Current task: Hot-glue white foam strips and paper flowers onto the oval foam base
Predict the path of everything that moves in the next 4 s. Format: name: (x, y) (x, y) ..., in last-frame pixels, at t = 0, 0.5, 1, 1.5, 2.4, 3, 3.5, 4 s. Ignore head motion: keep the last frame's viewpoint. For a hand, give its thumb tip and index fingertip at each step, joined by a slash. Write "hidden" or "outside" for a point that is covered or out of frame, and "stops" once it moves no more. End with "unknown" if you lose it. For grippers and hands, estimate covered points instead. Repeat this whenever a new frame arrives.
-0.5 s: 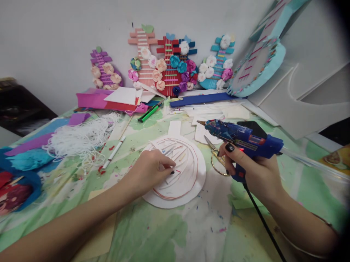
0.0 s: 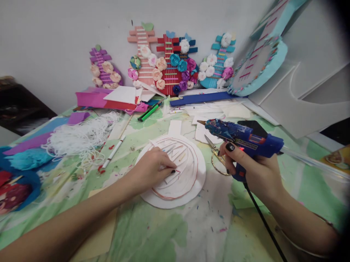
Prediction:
left hand: (172, 169)/(178, 170) (169, 169)/(176, 171) (169, 169)/(175, 172) (166, 168)/(173, 172) (167, 170)/(175, 174) (166, 171)/(177, 173) (165, 171)/(173, 177) (158, 144)/(162, 143)

